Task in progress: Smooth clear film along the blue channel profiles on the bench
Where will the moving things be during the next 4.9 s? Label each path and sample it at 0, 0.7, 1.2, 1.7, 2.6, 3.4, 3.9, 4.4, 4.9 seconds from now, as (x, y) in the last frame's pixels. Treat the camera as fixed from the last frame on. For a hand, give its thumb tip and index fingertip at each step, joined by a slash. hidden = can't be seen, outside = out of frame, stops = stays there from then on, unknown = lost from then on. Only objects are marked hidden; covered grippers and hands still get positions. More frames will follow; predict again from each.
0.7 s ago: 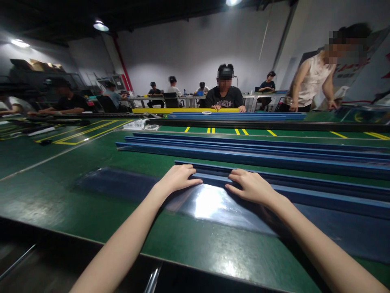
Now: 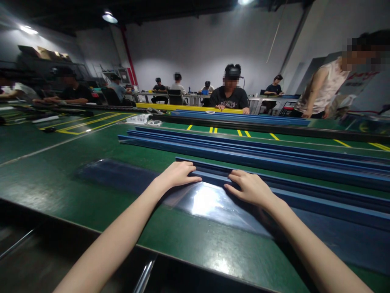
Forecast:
blue channel profile: (286, 192) (284, 193) (285, 193) (279, 191) (294, 194) (315, 195) (287, 184) (285, 185) (282, 184)
left hand: (201, 179)/(192, 175) (197, 178)/(188, 174) (196, 178)/(186, 174) (189, 176)/(181, 175) (245, 190)/(239, 184) (269, 187)/(262, 187) (223, 172)/(218, 172) (269, 184)/(259, 178) (277, 186)/(264, 179)
right hand: (226, 185)/(230, 185) (226, 184)/(228, 186) (213, 182)/(212, 182) (204, 178)/(204, 180) (277, 195)/(275, 196) (307, 192)/(304, 196) (253, 177)/(252, 180) (309, 189)/(307, 190) (328, 190)/(330, 196)

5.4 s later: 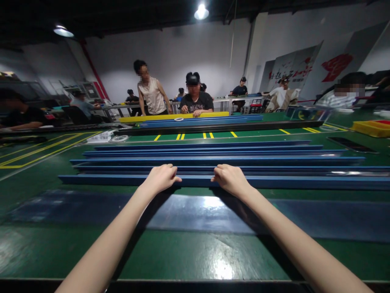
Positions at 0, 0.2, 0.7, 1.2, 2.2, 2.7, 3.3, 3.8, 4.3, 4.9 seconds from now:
blue channel profile: (216, 177) (217, 177) (220, 177) (220, 177) (211, 164) (209, 162) (204, 162) stops
blue channel profile: (210, 146) (210, 146) (210, 146) (210, 146) (210, 146) (210, 146) (206, 150) (207, 146) (208, 148) (207, 177)
left hand: (180, 178)/(173, 178) (183, 180)/(178, 177) (210, 183)/(207, 180) (208, 172)/(200, 178) (195, 162)/(191, 166) (195, 161)/(194, 162) (191, 149)/(189, 155) (189, 136)/(186, 143) (187, 133)/(183, 144) (184, 162)/(180, 173)
right hand: (214, 177)/(218, 178) (211, 179)/(215, 179) (239, 180)/(241, 180) (239, 180)/(241, 180) (227, 169)/(228, 169) (222, 159)/(229, 164) (220, 146)/(224, 152) (222, 133)/(227, 142) (233, 135)/(238, 145) (235, 166)/(238, 177)

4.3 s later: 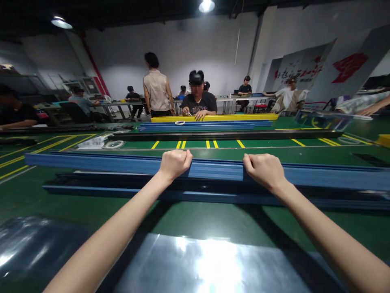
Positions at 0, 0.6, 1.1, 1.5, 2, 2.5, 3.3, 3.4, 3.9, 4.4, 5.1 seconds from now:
blue channel profile: (214, 170) (213, 212) (210, 214) (209, 204) (205, 202) (204, 203) (174, 207) (173, 208) (158, 205) (149, 207) (143, 207)
left hand: (189, 152)/(184, 162) (184, 192)/(179, 203) (180, 194)/(176, 204) (178, 186)/(174, 195) (183, 190)/(178, 199) (215, 208)/(208, 203) (194, 200)/(196, 194) (204, 197)/(204, 192) (211, 197)/(209, 195) (194, 196)/(195, 193) (217, 197)/(213, 192)
right hand: (246, 156)/(250, 167) (248, 199)/(251, 209) (239, 197)/(242, 207) (234, 194)/(237, 200) (230, 196)/(233, 201) (265, 195)/(271, 206) (211, 199)/(215, 207) (216, 199)/(219, 204) (279, 196)/(279, 200) (272, 202)/(274, 203) (260, 199)/(264, 201)

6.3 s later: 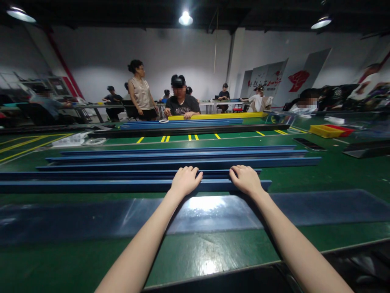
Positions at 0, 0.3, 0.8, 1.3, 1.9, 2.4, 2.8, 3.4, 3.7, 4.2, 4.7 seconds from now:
clear film strip: (187, 215) (187, 215) (187, 215) (187, 215) (187, 215) (187, 215) (191, 215) (191, 214) (191, 207) (191, 192) (190, 182)
left hand: (201, 173)/(197, 172) (201, 173)/(198, 172) (200, 173)/(197, 172) (199, 173)/(196, 172) (200, 172)/(199, 170) (220, 196)/(214, 198) (218, 191)/(213, 195) (221, 189)/(213, 194) (223, 186)/(213, 191) (214, 167)/(206, 174) (217, 180)/(214, 182)
right hand: (231, 170)/(232, 175) (231, 170)/(231, 174) (230, 171)/(229, 174) (230, 170)/(230, 175) (227, 170)/(230, 175) (228, 170)/(230, 174) (227, 171)/(229, 175) (227, 171)/(229, 175) (227, 171)/(229, 175) (222, 175)/(224, 179) (237, 166)/(235, 170)

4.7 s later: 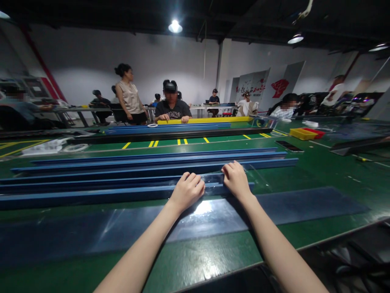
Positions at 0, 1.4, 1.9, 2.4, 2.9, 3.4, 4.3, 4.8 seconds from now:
clear film strip: (178, 187) (175, 185) (175, 185) (176, 185) (175, 184) (174, 184) (171, 184) (165, 184)
left hand: (203, 185)/(200, 186) (197, 184)/(191, 173) (205, 190)/(202, 179) (193, 180)/(188, 179) (202, 187)/(199, 183) (200, 185)/(197, 179) (200, 186)/(198, 180) (196, 181)/(190, 185)
right hand: (223, 170)/(222, 173) (224, 170)/(225, 172) (224, 170)/(231, 174) (216, 172)/(220, 177) (213, 173)/(213, 176) (217, 170)/(220, 178) (215, 172)/(218, 179) (221, 169)/(223, 175)

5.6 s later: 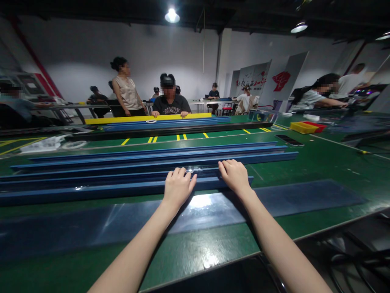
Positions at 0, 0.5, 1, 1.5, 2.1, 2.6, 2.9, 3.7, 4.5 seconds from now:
left hand: (196, 176)/(190, 179) (204, 185)/(204, 177) (203, 184)/(201, 178) (216, 185)/(213, 176) (226, 190)/(225, 179) (227, 191)/(226, 180) (230, 195)/(228, 180) (243, 227)/(241, 207) (233, 195)/(234, 185)
right hand: (219, 164)/(222, 170) (212, 169)/(215, 174) (220, 162)/(218, 167) (246, 162)/(243, 167) (246, 163)/(241, 171) (248, 163)/(242, 171) (251, 165)/(244, 173) (255, 170)/(250, 180) (248, 160)/(249, 175)

